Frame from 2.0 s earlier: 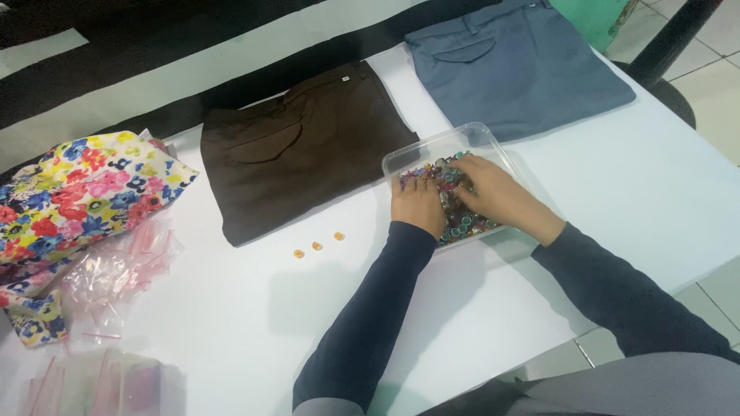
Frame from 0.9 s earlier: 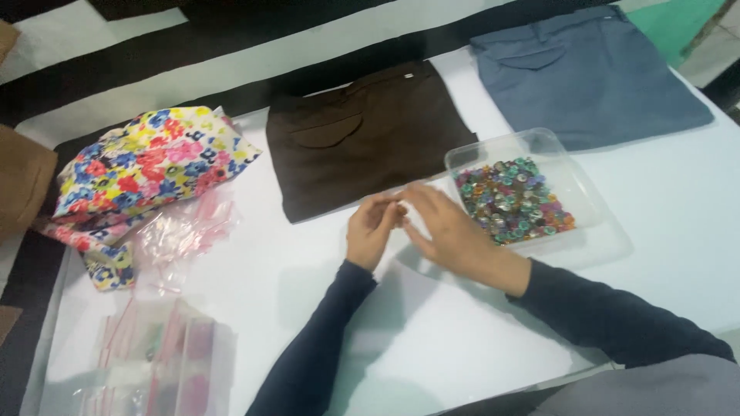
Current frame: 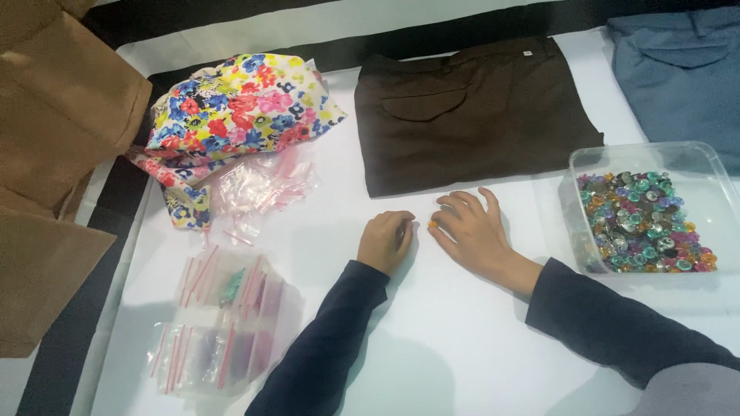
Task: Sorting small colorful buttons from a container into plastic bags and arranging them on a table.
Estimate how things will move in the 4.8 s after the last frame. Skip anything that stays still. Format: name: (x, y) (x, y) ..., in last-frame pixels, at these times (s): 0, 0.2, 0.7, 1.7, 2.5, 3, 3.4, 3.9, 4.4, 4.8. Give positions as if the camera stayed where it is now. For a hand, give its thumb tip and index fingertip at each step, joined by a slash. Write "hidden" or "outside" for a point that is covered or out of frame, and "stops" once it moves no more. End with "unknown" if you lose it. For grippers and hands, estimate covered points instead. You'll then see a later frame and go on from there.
left hand: (411, 226)/(413, 220) (410, 223)/(411, 220) (415, 230)/(414, 224) (416, 232)/(415, 221) (591, 263)/(600, 238) (625, 255)/(619, 214) (631, 262)/(613, 214) (631, 225)/(626, 197) (641, 213)/(647, 190) (655, 219)/(655, 207)
right hand: (431, 230)/(437, 222) (431, 230)/(436, 222) (432, 229)/(436, 221) (453, 228)/(456, 213) (639, 234)/(647, 193) (646, 269)/(620, 206) (646, 263)/(625, 210) (659, 225)/(643, 183) (653, 223)/(643, 205) (652, 222)/(633, 206)

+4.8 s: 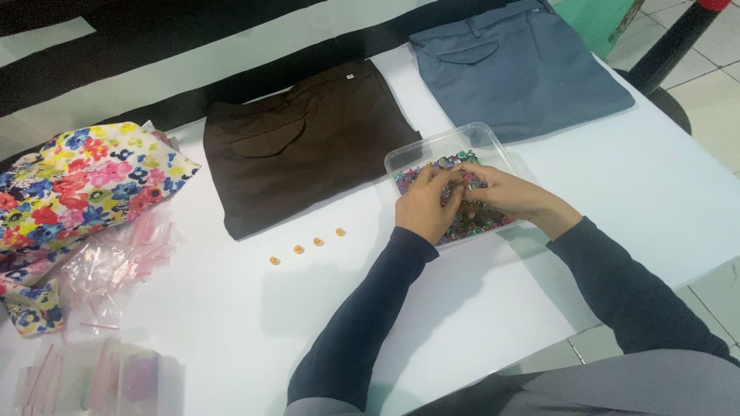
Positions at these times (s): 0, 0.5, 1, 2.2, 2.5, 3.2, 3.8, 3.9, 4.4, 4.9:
small orange button: hidden (450, 171) (444, 168) (261, 250) (264, 254) hidden hidden hidden hidden hidden
left hand: (458, 192)/(457, 182) (449, 177)/(445, 176) (436, 170)/(438, 165) (257, 252)/(256, 246) (264, 258)/(263, 252) (259, 263)/(262, 258) (264, 265)/(261, 251) (263, 264)/(261, 250) (260, 261)/(261, 250) (253, 262)/(255, 250)
right hand: (455, 195)/(440, 185) (455, 180)/(446, 163) (441, 174)/(440, 173) (276, 260)/(274, 243) (273, 259)/(275, 246) (271, 258)/(270, 248) (296, 248)/(298, 227) (296, 249)/(299, 230) (298, 246)/(301, 237) (296, 245)/(300, 238)

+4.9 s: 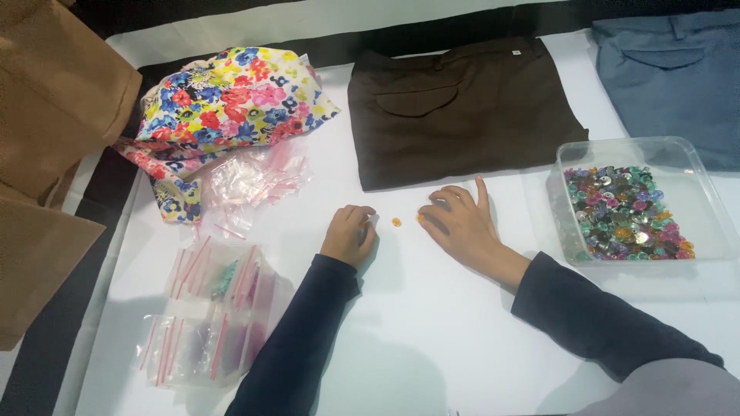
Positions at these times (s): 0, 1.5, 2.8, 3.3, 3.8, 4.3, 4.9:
left hand: (369, 226)/(375, 215) (389, 224)/(385, 220) (391, 227)/(384, 213) (446, 267)/(451, 261) (630, 246)/(628, 219) (611, 243)/(602, 219) (637, 214)/(647, 173)
right hand: (423, 223)/(425, 216) (419, 224)/(422, 215) (446, 223)/(449, 205) (483, 285)/(480, 274) (663, 235)/(655, 214) (644, 233)/(619, 206) (668, 211)/(646, 189)

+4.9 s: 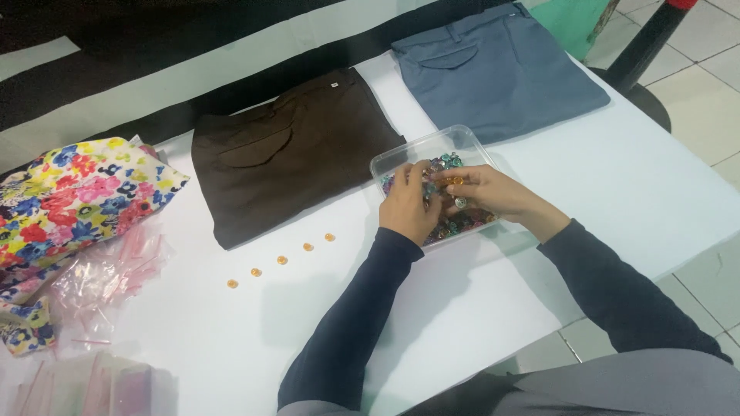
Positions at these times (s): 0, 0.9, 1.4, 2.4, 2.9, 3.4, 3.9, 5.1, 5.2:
small orange button: (456, 180) (437, 178) (383, 204) (341, 251) stops
small orange button: hidden hidden hidden hidden hidden hidden hidden (423, 180) (406, 188)
left hand: (434, 199)/(428, 164) (434, 182)/(432, 179) (383, 209)/(381, 207) (343, 253)/(340, 248) (334, 253)/(328, 241) (417, 226)/(414, 209) (433, 226)/(431, 210) (423, 188)/(421, 179) (411, 197)/(404, 190)
right hand: (448, 191)/(435, 176) (440, 187)/(431, 177) (393, 212)/(380, 202) (340, 253)/(339, 248) (346, 259)/(339, 242) (442, 194)/(435, 177) (457, 223)/(445, 212) (424, 186)/(407, 168) (410, 197)/(390, 168)

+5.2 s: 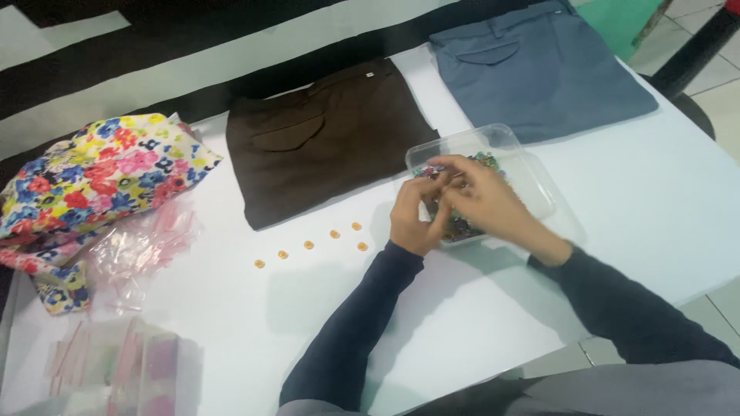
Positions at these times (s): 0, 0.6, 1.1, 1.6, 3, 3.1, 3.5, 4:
small orange button: (443, 185) (330, 252) (336, 252) stops
left hand: (446, 195)/(440, 187) (334, 259)/(335, 246) (338, 259)/(343, 247) (340, 261)/(344, 247) (449, 211)/(452, 207) (446, 211)/(449, 207) (453, 183)/(454, 160) (471, 192)/(468, 181)
right hand: (446, 195)/(427, 163) (353, 251)/(349, 234) (358, 248)/(351, 237) (358, 251)/(351, 237) (479, 212)/(467, 205) (476, 208)/(466, 202) (480, 183)/(466, 164) (472, 174)/(460, 156)

